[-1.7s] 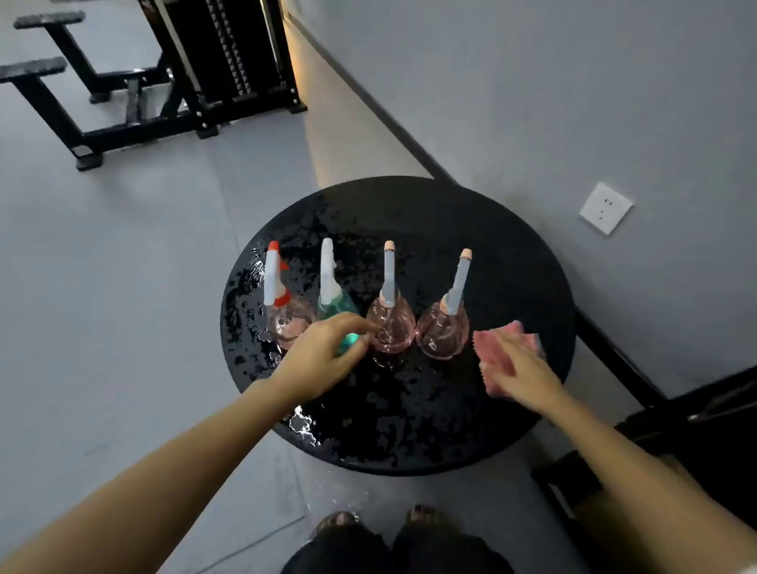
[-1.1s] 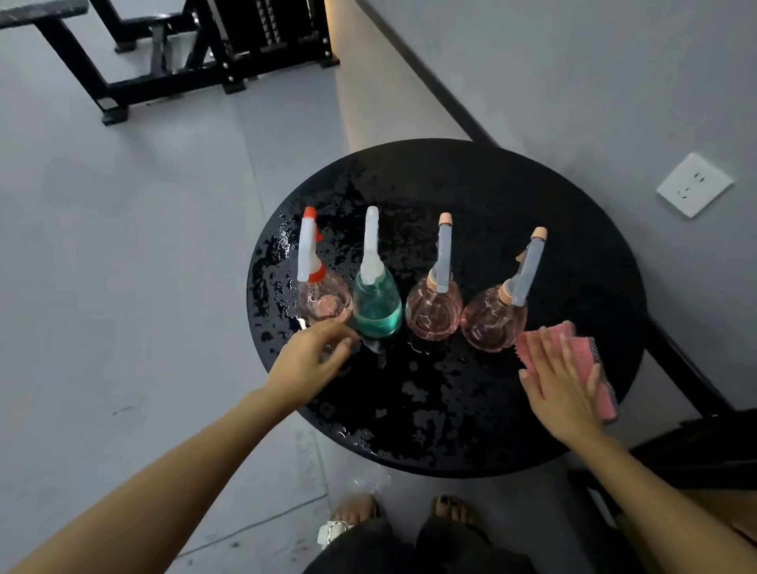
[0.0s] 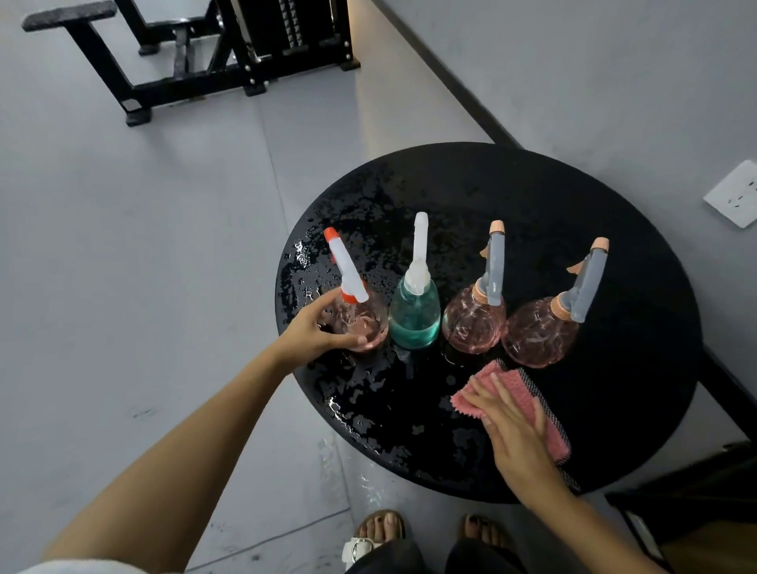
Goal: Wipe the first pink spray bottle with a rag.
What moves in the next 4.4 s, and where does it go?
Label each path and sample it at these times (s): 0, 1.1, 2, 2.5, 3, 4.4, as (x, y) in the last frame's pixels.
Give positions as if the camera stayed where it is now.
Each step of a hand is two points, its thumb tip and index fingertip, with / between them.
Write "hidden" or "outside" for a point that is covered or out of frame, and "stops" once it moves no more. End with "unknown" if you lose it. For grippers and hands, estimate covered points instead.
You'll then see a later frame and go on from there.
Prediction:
pink spray bottle with red and white trigger: (357, 308) (578, 304) hidden hidden hidden hidden
pink rag: (515, 408) (628, 265) hidden hidden hidden hidden
left hand: (362, 346)/(359, 300) (539, 269)/(562, 232) (644, 214)/outside unknown
right hand: (486, 413)/(461, 386) (629, 358)/(608, 147) unknown

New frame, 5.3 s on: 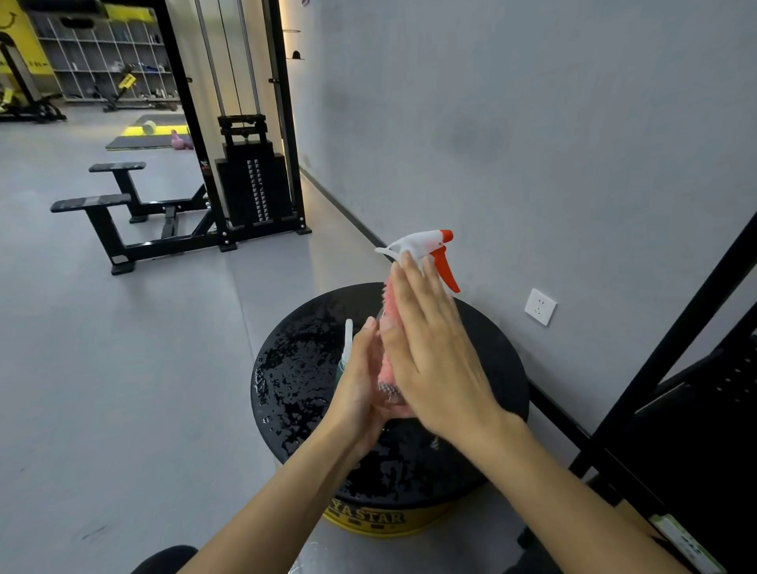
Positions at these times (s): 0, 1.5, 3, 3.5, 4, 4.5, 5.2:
pink spray bottle with red and white trigger: (402, 329) (395, 332) (408, 357) (411, 372) (416, 377) (418, 375) (411, 380)
pink rag: (393, 331) (393, 326) (415, 258) (416, 281) (418, 285) (421, 279) (398, 293)
left hand: (375, 314)/(415, 314) (369, 328)/(412, 326) (372, 337)/(433, 356) (380, 350)/(438, 372) (387, 358)/(442, 377) (387, 354)/(442, 370) (382, 354)/(435, 367)
right hand: (389, 311)/(400, 255) (386, 344)/(387, 289) (383, 280)/(397, 231) (389, 301)/(396, 254) (395, 302)/(403, 258) (394, 297)/(405, 252) (373, 318)/(372, 272)

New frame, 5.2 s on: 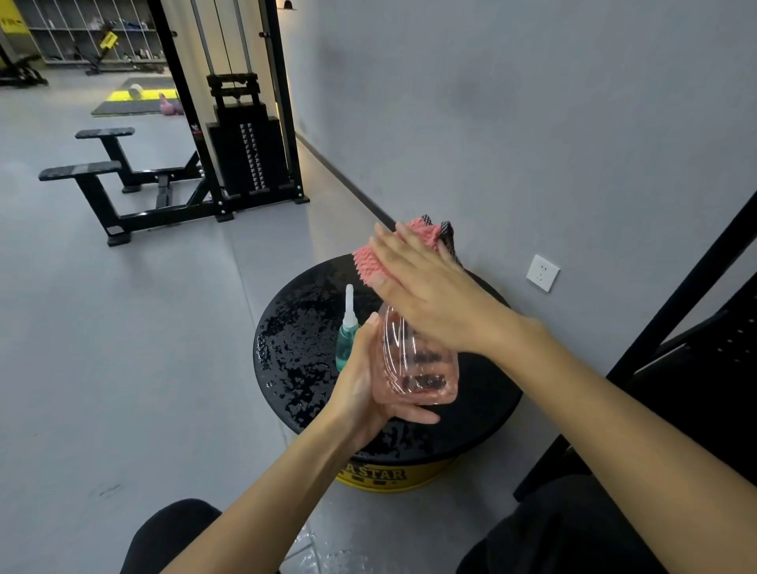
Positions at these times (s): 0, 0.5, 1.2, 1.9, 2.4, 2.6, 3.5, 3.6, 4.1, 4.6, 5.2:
pink spray bottle with red and white trigger: (413, 337) (409, 332) (413, 331) (404, 336) (407, 336) (404, 333) (384, 313) stops
pink rag: (400, 249) (394, 241) (416, 236) (393, 246) (395, 244) (389, 245) (381, 319) (380, 325) (375, 332) stops
left hand: (383, 311)/(437, 325) (380, 310)/(434, 322) (380, 311)/(436, 325) (374, 312)/(424, 320) (378, 308)/(427, 320) (372, 311)/(431, 324) (357, 297)/(401, 296) (359, 297)/(402, 299) (351, 296)/(405, 308) (356, 297)/(397, 309) (364, 304)/(402, 316)
right hand: (374, 274)/(373, 228) (371, 256)/(372, 217) (385, 248)/(398, 207) (378, 262)/(374, 221) (378, 258)/(373, 220) (375, 263)/(367, 226) (373, 342)/(374, 277) (375, 347)/(373, 282) (367, 354)/(371, 286) (368, 355)/(367, 288) (373, 348)/(372, 284)

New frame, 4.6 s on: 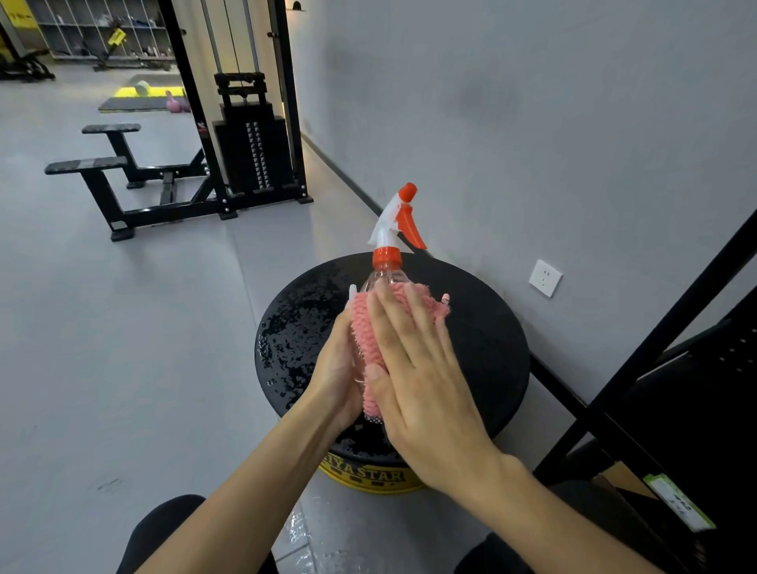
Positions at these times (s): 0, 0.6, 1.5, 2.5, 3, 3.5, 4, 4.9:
pink spray bottle with red and white trigger: (387, 308) (389, 310) (391, 315) (390, 320) (394, 322) (396, 325) (395, 335) (390, 324)
pink rag: (381, 334) (382, 333) (387, 331) (393, 317) (391, 310) (389, 311) (389, 319) (385, 340)
left hand: (362, 296)/(403, 310) (370, 304)/(407, 317) (363, 306)/(406, 306) (363, 302)/(417, 313) (374, 307)/(419, 319) (373, 311)/(418, 317) (370, 311)/(416, 319) (364, 310)/(410, 311)
right hand: (374, 354)/(375, 288) (380, 347)/(380, 284) (386, 330)/(390, 271) (394, 307)/(393, 252) (389, 296)/(396, 240) (393, 293)/(396, 237) (391, 298)/(390, 247) (374, 358)/(390, 286)

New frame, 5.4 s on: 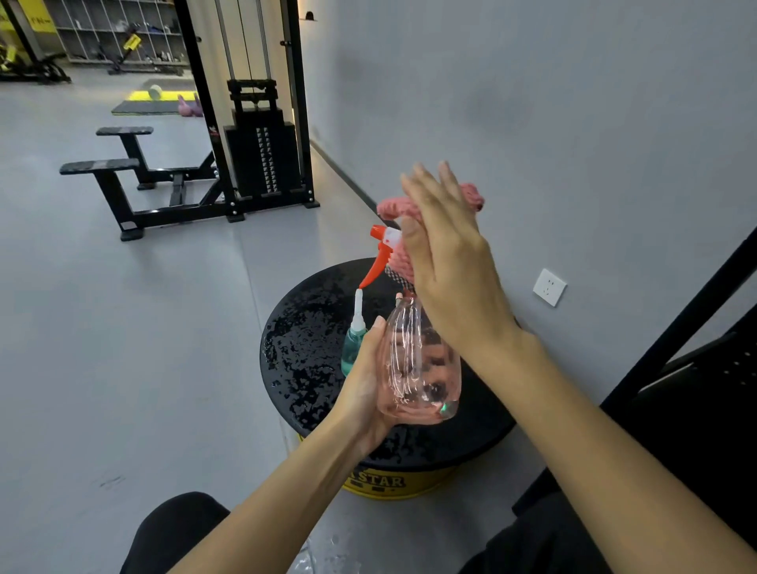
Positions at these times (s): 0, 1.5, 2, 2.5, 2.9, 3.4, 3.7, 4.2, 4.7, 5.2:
pink spray bottle with red and white trigger: (416, 341) (430, 352) (423, 348) (418, 349) (415, 346) (418, 356) (428, 352) (389, 319) (388, 317) (400, 320)
pink rag: (416, 231) (392, 263) (410, 271) (409, 284) (403, 281) (404, 274) (398, 268) (400, 339) (394, 350) (395, 334)
left hand: (386, 316)/(437, 340) (400, 322)/(444, 329) (395, 323)/(443, 325) (391, 322)/(440, 327) (389, 318)/(440, 338) (396, 327)/(426, 328) (392, 330)/(439, 338) (361, 311)/(402, 320) (364, 303)/(410, 311) (373, 312)/(415, 316)
right hand: (406, 212)/(409, 174) (384, 261)/(384, 211) (400, 289)/(405, 235) (404, 310)/(405, 252) (396, 305)/(393, 252) (382, 308)/(374, 255) (402, 278)/(400, 226) (392, 365)/(378, 300) (391, 361)/(393, 290) (381, 343)/(390, 275)

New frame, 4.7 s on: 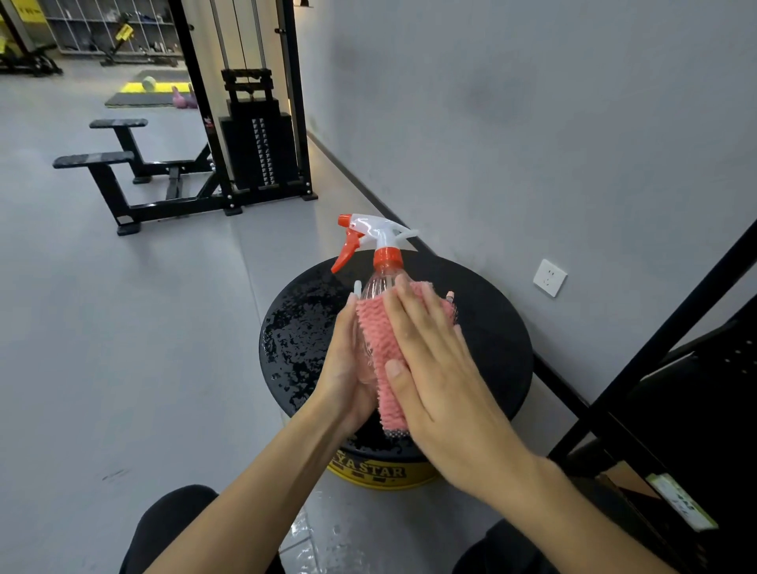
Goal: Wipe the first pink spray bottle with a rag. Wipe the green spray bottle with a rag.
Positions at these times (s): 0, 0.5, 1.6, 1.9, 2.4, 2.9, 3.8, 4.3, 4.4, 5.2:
pink spray bottle with red and white trigger: (387, 308) (399, 311) (403, 313) (404, 329) (402, 318) (393, 310) (393, 323) (366, 300) (359, 296) (312, 334)
pink rag: (393, 341) (394, 325) (397, 327) (406, 320) (395, 333) (394, 355) (397, 339) (375, 356) (373, 358) (397, 388)
left hand: (362, 295)/(409, 302) (372, 304)/(414, 307) (379, 305)/(412, 308) (384, 314)/(428, 319) (373, 307)/(420, 307) (362, 303)/(409, 315) (363, 313)/(408, 315) (370, 293)/(392, 302) (375, 302)/(382, 304) (326, 355)/(307, 331)
right hand: (390, 352)/(391, 281) (379, 334)/(388, 265) (394, 331)/(403, 266) (408, 304)/(424, 247) (397, 318)/(413, 254) (390, 353)/(410, 285) (396, 320)/(416, 266) (370, 359)/(386, 299) (370, 365)/(381, 306) (404, 367)/(394, 356)

